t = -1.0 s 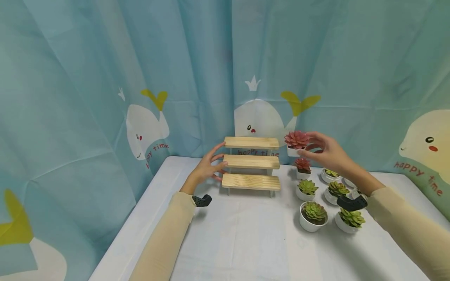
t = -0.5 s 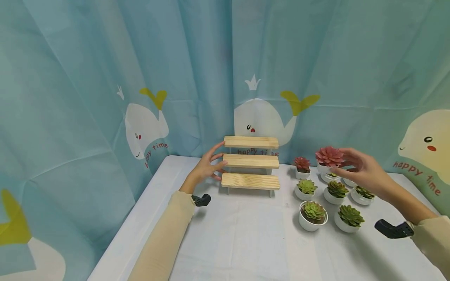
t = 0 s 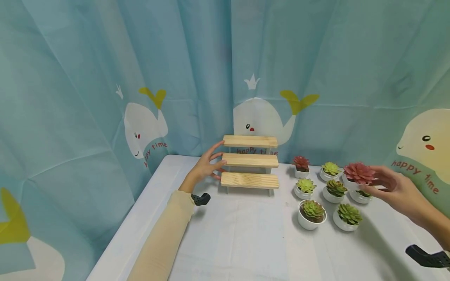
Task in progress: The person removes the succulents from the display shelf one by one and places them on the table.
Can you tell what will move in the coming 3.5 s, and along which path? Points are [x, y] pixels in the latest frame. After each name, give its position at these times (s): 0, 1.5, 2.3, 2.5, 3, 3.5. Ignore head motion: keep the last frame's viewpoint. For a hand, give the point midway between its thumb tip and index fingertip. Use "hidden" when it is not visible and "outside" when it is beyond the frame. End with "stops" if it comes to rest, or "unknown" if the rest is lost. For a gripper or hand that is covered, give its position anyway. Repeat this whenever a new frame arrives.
large red succulent in white pot: [357, 176] hidden [379, 215] stops

